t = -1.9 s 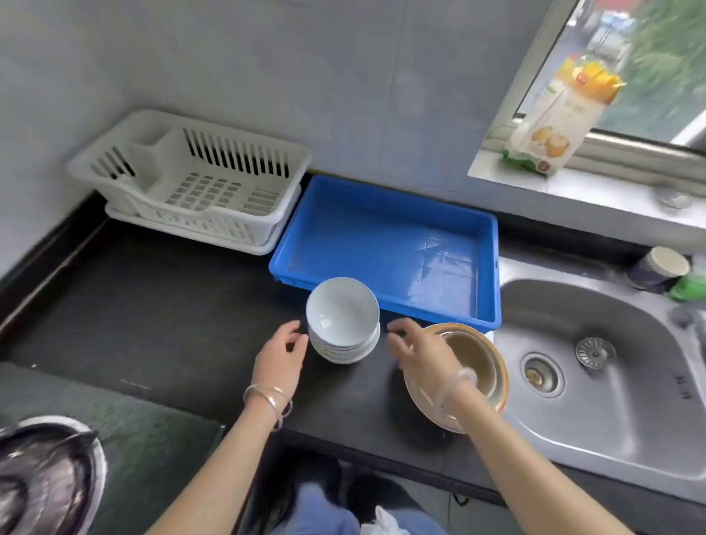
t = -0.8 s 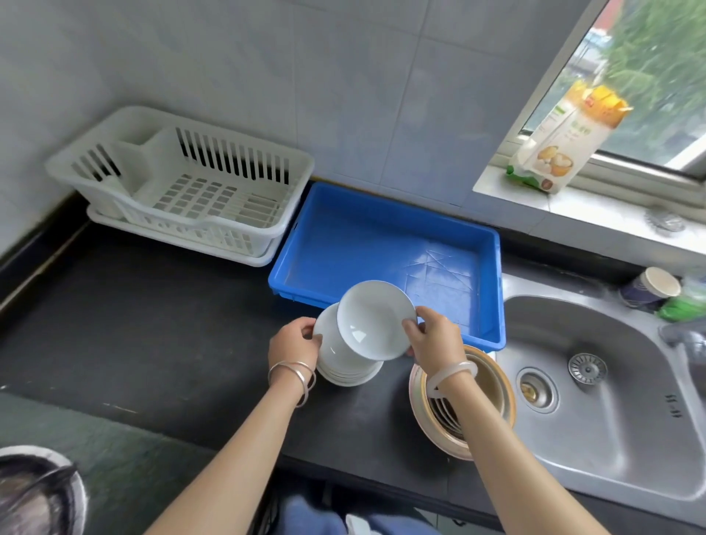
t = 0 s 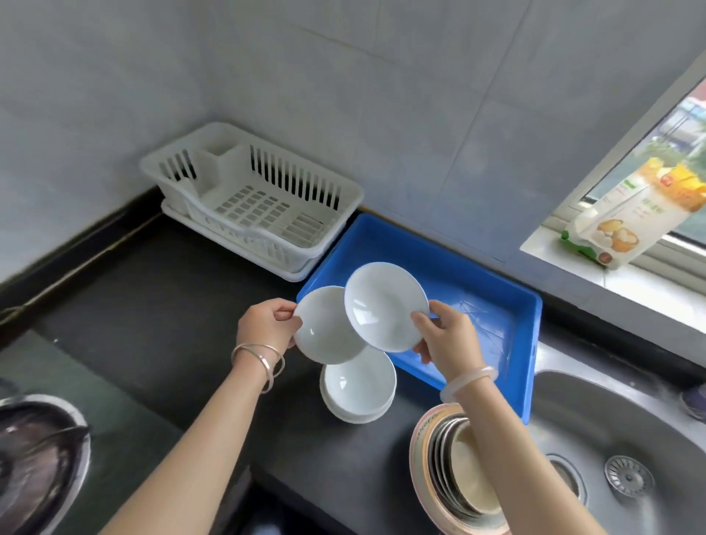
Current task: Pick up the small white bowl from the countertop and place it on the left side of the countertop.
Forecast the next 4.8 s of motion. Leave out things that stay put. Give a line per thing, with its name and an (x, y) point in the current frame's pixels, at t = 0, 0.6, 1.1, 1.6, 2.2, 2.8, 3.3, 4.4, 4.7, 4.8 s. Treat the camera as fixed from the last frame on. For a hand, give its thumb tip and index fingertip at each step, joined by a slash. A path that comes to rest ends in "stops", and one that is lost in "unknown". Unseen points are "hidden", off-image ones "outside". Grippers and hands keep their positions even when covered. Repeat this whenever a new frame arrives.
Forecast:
small white bowl: (386, 307) (220, 266) (171, 256) (161, 252) (145, 235) (135, 229) stops
small white bowl: (330, 324) (153, 294) (102, 284) (94, 281) (83, 268) stops
small white bowl: (361, 381) (361, 381) hidden hidden hidden hidden hidden (360, 375) (388, 363) (392, 363)
small white bowl: hidden hidden hidden hidden hidden hidden hidden (344, 407) (351, 382) (353, 381)
left hand: (299, 319)/(306, 308) (124, 309)/(121, 298) (80, 306)/(75, 300) (79, 303)/(73, 303) (79, 290)/(71, 291) (77, 288)/(68, 290) (134, 299)/(136, 296) (320, 366)/(327, 360) (332, 371)/(331, 364) (329, 368)/(332, 363)
right hand: (418, 315)/(408, 318) (252, 267)/(246, 264) (197, 258)/(198, 256) (180, 257)/(189, 255) (162, 245)/(171, 242) (150, 239)/(159, 235) (194, 247)/(189, 252) (394, 362)/(393, 360) (421, 357)/(423, 350) (425, 358)/(427, 352)

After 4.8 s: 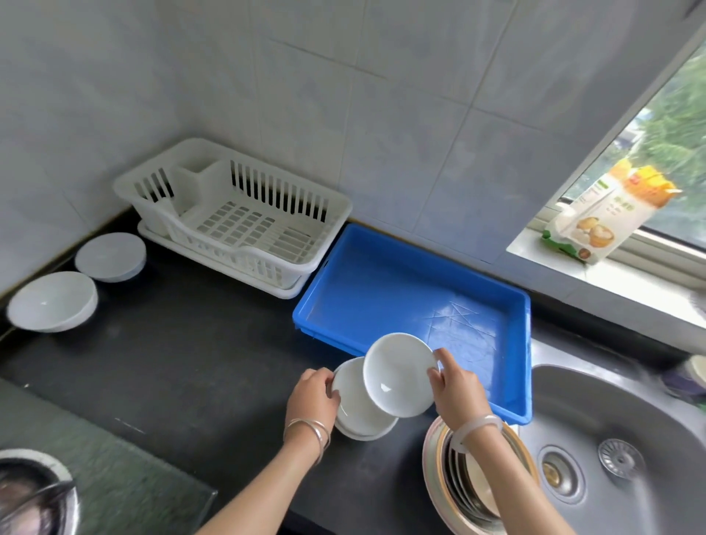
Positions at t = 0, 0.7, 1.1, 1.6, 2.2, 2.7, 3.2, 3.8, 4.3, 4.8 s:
small white bowl: (399, 375) (381, 326) (262, 319) (189, 304) (180, 304) (169, 292) (158, 283) stops
small white bowl: (361, 397) (324, 358) (197, 355) (111, 355) (107, 343) (104, 335) stops
left hand: (336, 387)/(337, 381) (291, 357)/(295, 349) (166, 373)/(163, 362) (85, 380)/(78, 374) (86, 370)/(77, 365) (84, 361)/(80, 358) (86, 360)/(82, 358) (108, 362)/(99, 356) (288, 371)/(289, 361) (332, 404)/(331, 377)
right hand: (432, 367)/(433, 361) (415, 331)/(413, 331) (298, 316)/(295, 315) (224, 306)/(222, 303) (208, 306)/(216, 302) (192, 301)/(206, 294) (181, 291)/(193, 284) (191, 285)/(195, 284) (357, 343)/(350, 344) (395, 389)/(400, 385)

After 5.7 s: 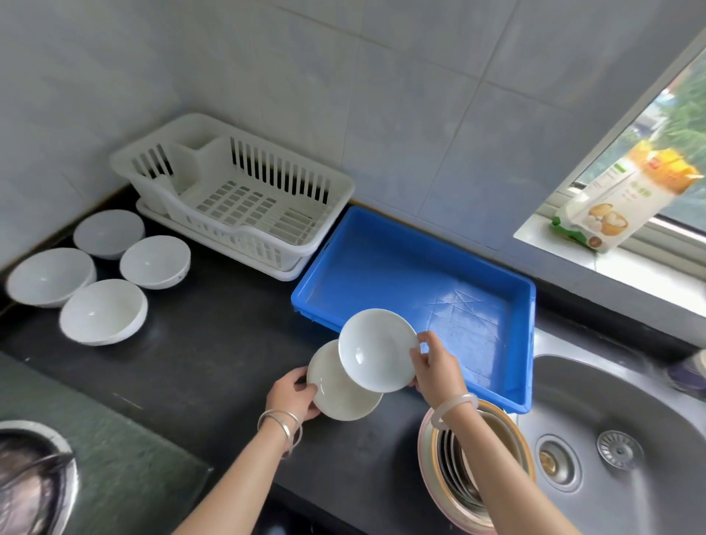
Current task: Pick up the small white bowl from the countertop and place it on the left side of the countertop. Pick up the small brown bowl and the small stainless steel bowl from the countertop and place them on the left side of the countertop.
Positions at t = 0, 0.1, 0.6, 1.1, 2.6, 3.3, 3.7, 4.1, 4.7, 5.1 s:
small white bowl: (378, 350) (370, 343) (268, 309) (224, 300) (206, 291) stops
cream white bowl: (343, 382) (325, 372) (201, 355) (157, 357) (155, 351) stops
small brown bowl: (491, 458) (491, 458) (491, 458) (491, 458) (491, 458) (491, 458) (491, 458) (497, 462) (510, 462) (534, 450)
left hand: (314, 388)/(314, 369) (296, 383)/(296, 364) (168, 386)/(164, 367) (128, 392)/(125, 373) (127, 387)/(127, 377) (395, 391)/(399, 382) (465, 427)/(467, 416) (465, 430)/(465, 427) (461, 424)/(461, 421) (459, 420)/(460, 432)
right hand: (414, 348)/(410, 346) (406, 342)/(403, 339) (306, 306)/(303, 302) (260, 298)/(258, 294) (230, 308)/(243, 297) (472, 399)/(466, 392) (508, 448)/(512, 437) (521, 437)/(517, 425) (524, 429)/(525, 425) (546, 433)/(547, 429)

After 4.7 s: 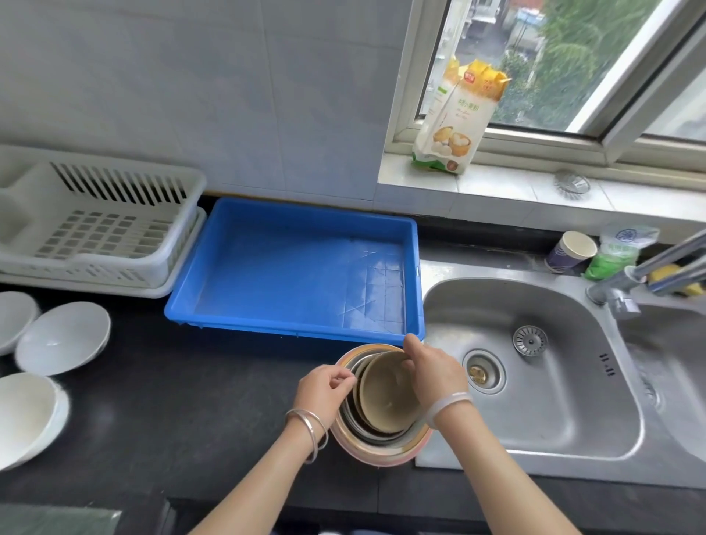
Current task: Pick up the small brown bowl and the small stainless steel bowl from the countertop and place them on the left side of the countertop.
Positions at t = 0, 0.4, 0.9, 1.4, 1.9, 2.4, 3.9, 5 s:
small brown bowl: (390, 392) (407, 373) (359, 318) (210, 347) (139, 355) (134, 355) stops
small brown bowl: hidden (376, 398) (315, 351) (156, 404) (102, 433) (108, 435) (93, 438) (93, 438)
small stainless steel bowl: hidden hidden (377, 394) (377, 394) (377, 394) (377, 394) (377, 394) (414, 384)
left hand: (353, 374)/(354, 371) (348, 371)/(349, 381) (275, 350)/(276, 361) (111, 437)/(116, 440) (56, 474)/(59, 471) (54, 474)/(59, 470) (347, 385)/(349, 371) (354, 371)/(353, 370)
right hand: (411, 356)/(410, 353) (428, 353)/(428, 349) (384, 311)/(386, 307) (246, 335)/(242, 332) (172, 351)/(172, 338) (165, 352)/(169, 340) (403, 374)/(396, 358) (439, 372)/(451, 373)

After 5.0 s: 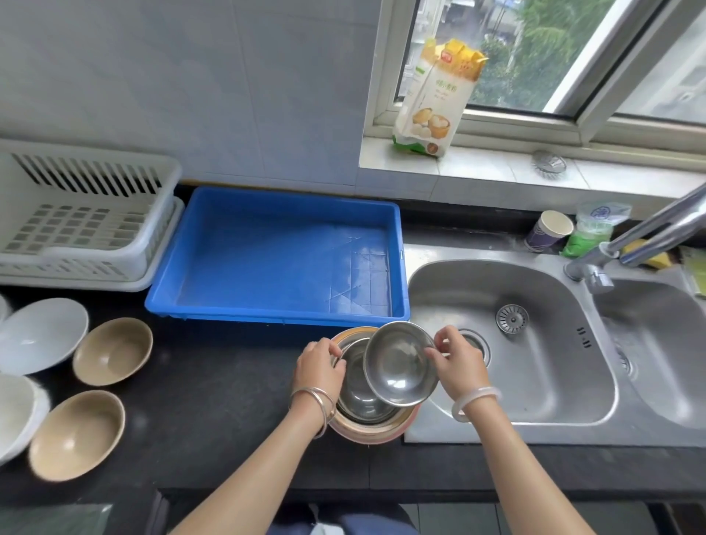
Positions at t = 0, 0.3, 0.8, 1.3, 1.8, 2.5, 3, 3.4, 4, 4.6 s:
small stainless steel bowl: (400, 363) (400, 348) (347, 319) (213, 351) (185, 364) stops
small stainless steel bowl: (366, 383) (365, 378) (300, 357) (194, 425) (176, 442) (168, 445) (164, 447) (154, 451) stops
left hand: (341, 354)/(340, 353) (336, 356)/(338, 354) (263, 364)/(259, 361) (146, 461)/(137, 460) (130, 482)/(121, 481) (116, 479)/(114, 468) (100, 479)/(104, 463) (240, 393)/(239, 377) (330, 376)/(330, 350) (339, 371)/(333, 364)
right hand: (425, 350)/(436, 351) (425, 340)/(436, 341) (376, 307)/(385, 307) (248, 331)/(245, 329) (219, 349)/(219, 342) (219, 349)/(220, 340) (223, 343)/(223, 334) (348, 346)/(345, 340) (394, 371)/(406, 359) (411, 361)/(416, 362)

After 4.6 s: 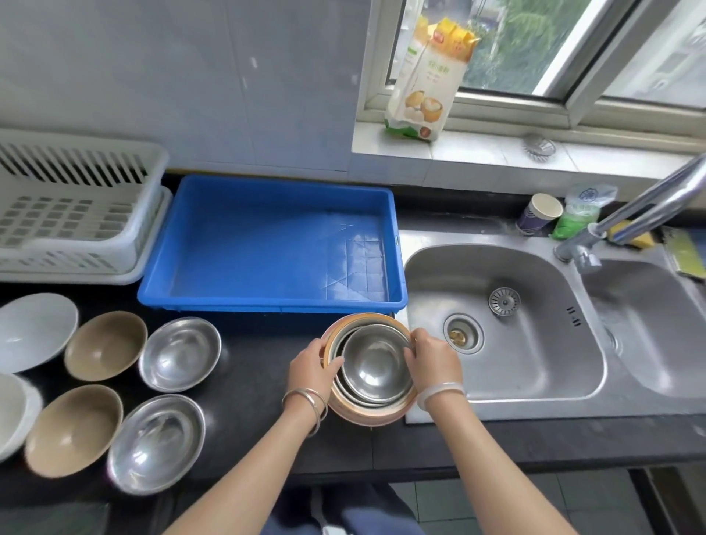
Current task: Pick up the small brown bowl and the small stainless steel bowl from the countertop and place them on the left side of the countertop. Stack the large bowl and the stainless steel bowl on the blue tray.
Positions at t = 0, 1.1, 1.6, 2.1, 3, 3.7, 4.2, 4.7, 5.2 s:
small stainless steel bowl: (375, 363) (393, 348) (403, 345) (408, 331) (267, 336) (261, 343) stops
small stainless steel bowl: hidden (368, 376) (369, 365) (365, 352) (250, 422) (254, 426) (254, 426) (241, 427) (241, 427)
large orange-rimmed bowl: (372, 364) (372, 364) (372, 364) (372, 364) (372, 364) (372, 364) (372, 364) (368, 363) (356, 364)
left hand: (341, 356)/(334, 349) (344, 360)/(334, 339) (342, 354)/(341, 340) (332, 331)/(337, 326) (201, 423)/(210, 416) (205, 414)/(215, 404) (206, 411)/(215, 389) (304, 365)/(303, 352) (313, 363)/(316, 374)
right hand: (411, 344)/(416, 344) (426, 339)/(434, 356) (434, 339)/(436, 356) (436, 331)/(432, 332) (294, 318)/(287, 319) (294, 329)/(290, 335) (286, 327)/(288, 338) (399, 344)/(400, 323) (402, 354)/(397, 350)

